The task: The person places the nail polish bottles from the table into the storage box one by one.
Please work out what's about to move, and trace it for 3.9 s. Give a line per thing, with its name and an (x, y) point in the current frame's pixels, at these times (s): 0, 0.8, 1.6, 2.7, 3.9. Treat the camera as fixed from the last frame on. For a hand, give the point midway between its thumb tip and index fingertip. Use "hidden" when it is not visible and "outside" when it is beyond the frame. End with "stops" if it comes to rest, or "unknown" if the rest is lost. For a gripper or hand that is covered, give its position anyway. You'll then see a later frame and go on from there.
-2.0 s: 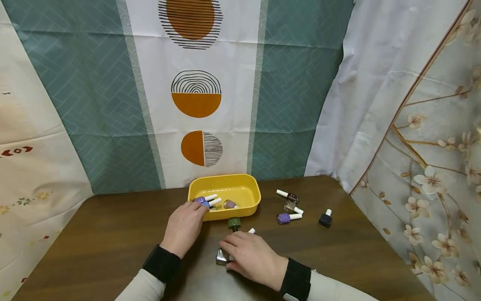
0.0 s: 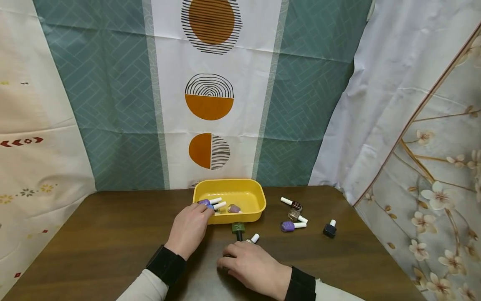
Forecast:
right hand: (220, 270) (230, 244) (231, 227) (234, 202) (231, 212)

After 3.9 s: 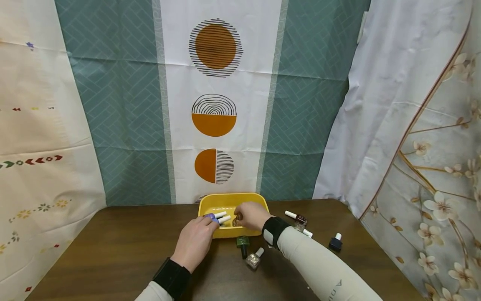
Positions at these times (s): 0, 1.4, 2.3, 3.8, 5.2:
right hand: (234, 224) (233, 218) (236, 216) (238, 249) (242, 260)

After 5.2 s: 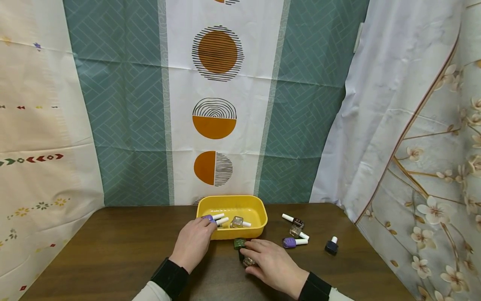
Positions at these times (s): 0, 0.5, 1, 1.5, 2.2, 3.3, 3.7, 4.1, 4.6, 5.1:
gold glitter nail polish bottle with white cap: (249, 262) (248, 263) (249, 263) (249, 264) (247, 264) (246, 248) (246, 237) (246, 228) (245, 219) (245, 214)
right hand: (240, 261) (242, 263) (242, 265) (242, 265) (241, 265) (241, 249) (241, 238) (241, 231) (241, 222) (241, 218)

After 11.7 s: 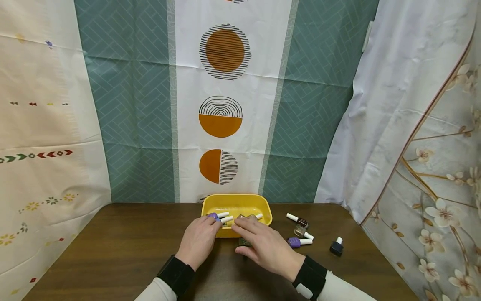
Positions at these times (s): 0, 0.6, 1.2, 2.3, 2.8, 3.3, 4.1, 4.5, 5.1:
dark green nail polish bottle with black cap: (243, 242) (243, 242) hidden hidden hidden (245, 251) (245, 253) stops
right hand: (231, 240) (234, 250) (234, 251) (236, 251) (238, 251) (238, 254) (238, 256) stops

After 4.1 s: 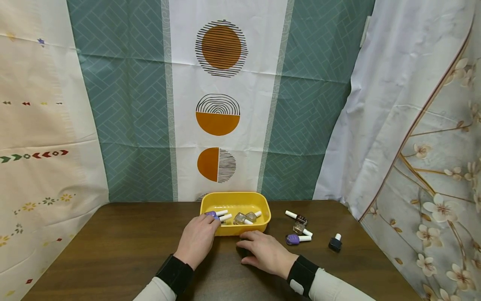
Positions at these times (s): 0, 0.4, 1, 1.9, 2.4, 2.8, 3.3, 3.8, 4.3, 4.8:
dark green nail polish bottle with black cap: (243, 252) (243, 252) (243, 255) (243, 243) (244, 232) (245, 221) (248, 214) stops
right hand: (237, 254) (236, 256) (235, 257) (235, 248) (235, 235) (237, 226) (240, 217) stops

